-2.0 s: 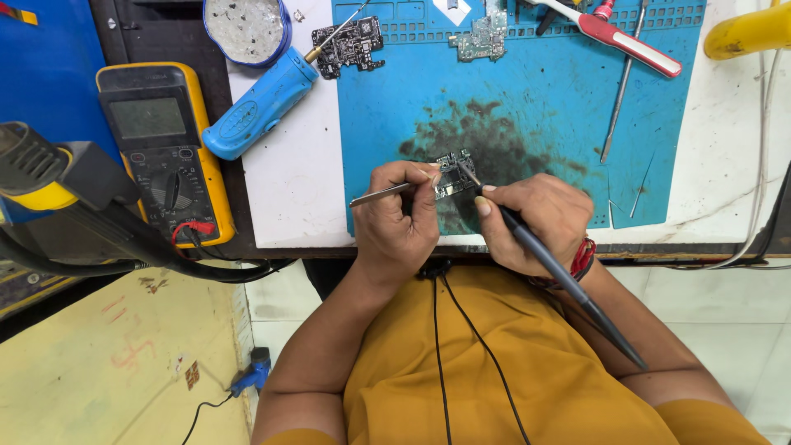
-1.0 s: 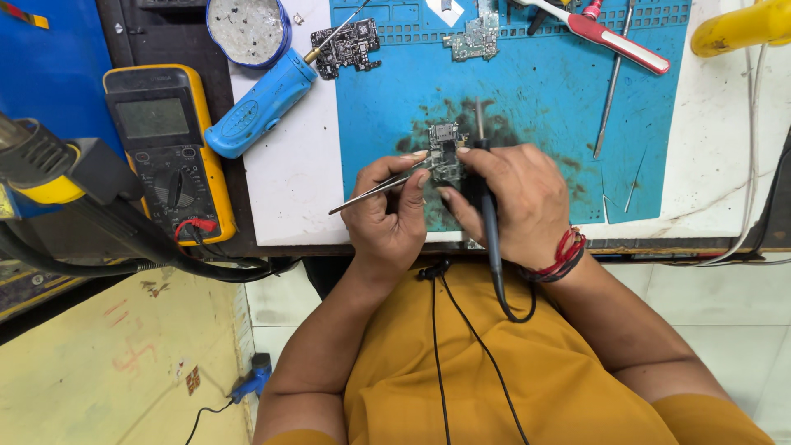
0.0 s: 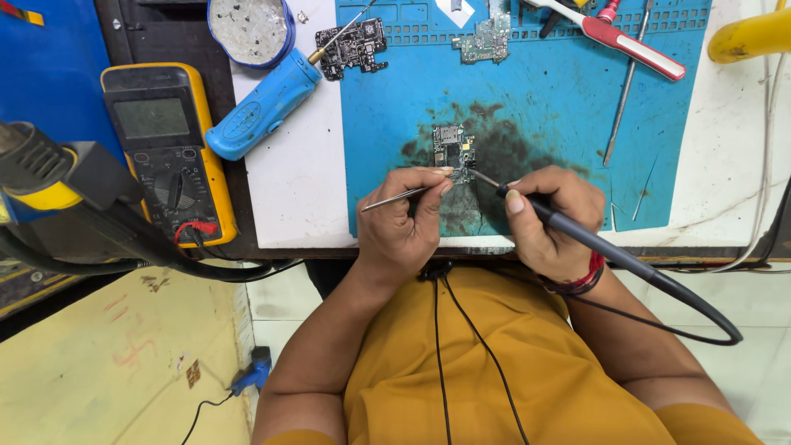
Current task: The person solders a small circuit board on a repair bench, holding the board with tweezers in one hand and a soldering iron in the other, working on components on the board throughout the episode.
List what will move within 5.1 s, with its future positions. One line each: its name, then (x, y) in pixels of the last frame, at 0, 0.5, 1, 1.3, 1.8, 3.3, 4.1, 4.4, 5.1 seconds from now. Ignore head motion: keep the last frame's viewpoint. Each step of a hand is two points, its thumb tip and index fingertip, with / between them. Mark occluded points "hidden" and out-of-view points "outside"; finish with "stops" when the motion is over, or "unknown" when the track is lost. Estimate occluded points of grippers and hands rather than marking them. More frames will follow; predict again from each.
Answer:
right hand: (513, 190)/(520, 190) (512, 193)/(519, 197) (513, 195)/(522, 199) (514, 194)/(522, 198) (513, 190)/(520, 192) (511, 187)/(517, 189) (508, 187)/(527, 171) (513, 186)/(520, 188) (512, 186)/(521, 187)

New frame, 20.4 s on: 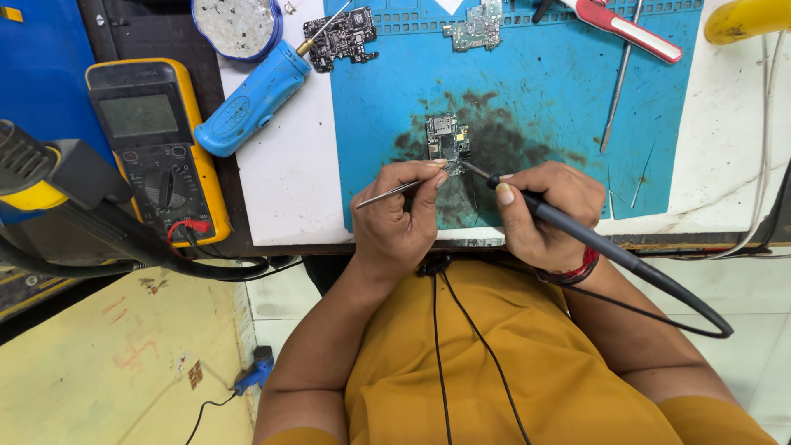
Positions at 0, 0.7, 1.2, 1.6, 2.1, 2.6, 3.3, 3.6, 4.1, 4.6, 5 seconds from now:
dark grey soldering iron: (551, 215) (550, 215) (550, 216) (550, 218) (551, 218) (546, 214) (473, 197) (487, 187) (527, 177) (536, 211) (535, 216)
metal tweezers: (400, 189) (400, 189) (400, 189) (400, 189) (400, 190) (394, 187) (348, 185) (351, 182) (367, 167) (388, 172) (388, 177)
small dark green circuit board: (447, 145) (447, 145) (447, 145) (447, 146) (447, 146) (447, 144) (437, 161) (444, 161) stops
left hand: (442, 175)/(429, 171) (442, 175)/(429, 171) (442, 175)/(429, 171) (442, 175)/(429, 171) (442, 175)/(429, 171) (437, 174)/(424, 168) (374, 171)/(358, 166) (382, 171)/(365, 164) (407, 156)/(398, 146) (429, 157)/(420, 152) (430, 160)/(419, 154)
right hand: (501, 182)/(513, 184) (502, 182)/(514, 184) (500, 182)/(512, 186) (502, 182)/(513, 187) (502, 183)/(514, 188) (504, 175)/(507, 162) (464, 180)/(440, 140) (450, 176)/(468, 127) (491, 148)/(515, 115) (490, 176)/(500, 172) (488, 180)/(497, 176)

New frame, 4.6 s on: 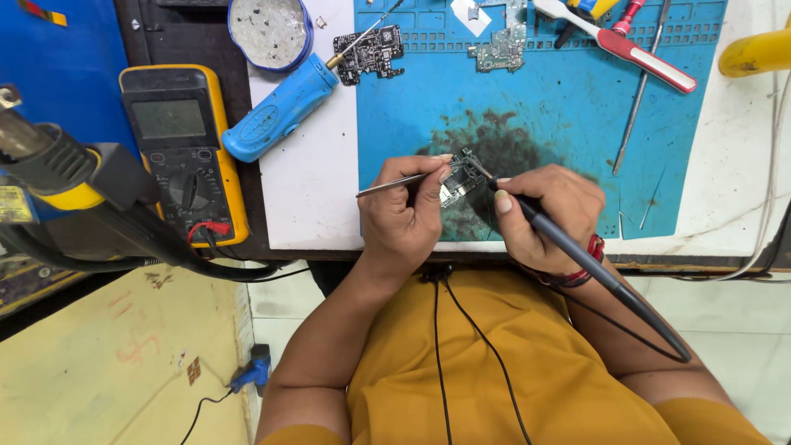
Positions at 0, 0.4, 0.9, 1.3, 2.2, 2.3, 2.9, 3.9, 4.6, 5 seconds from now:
metal tweezers: (402, 182) (402, 186) (401, 186) (402, 188) (404, 188) (404, 188) (376, 193) (386, 183) (408, 185) (402, 186)
left hand: (442, 168)/(434, 163) (443, 171)/(433, 165) (442, 170)/(432, 166) (442, 171)/(432, 167) (444, 172)/(433, 168) (444, 172)/(434, 168) (417, 179)/(401, 169) (440, 171)/(429, 164) (451, 175)/(441, 172) (447, 171)/(437, 171)
right hand: (502, 189)/(512, 186) (500, 193)/(509, 190) (497, 190)/(507, 187) (496, 192)/(506, 189) (497, 192)/(507, 190) (499, 191)/(509, 188) (505, 171)/(520, 153) (499, 187)/(517, 168) (504, 191)/(514, 190) (496, 190)/(508, 187)

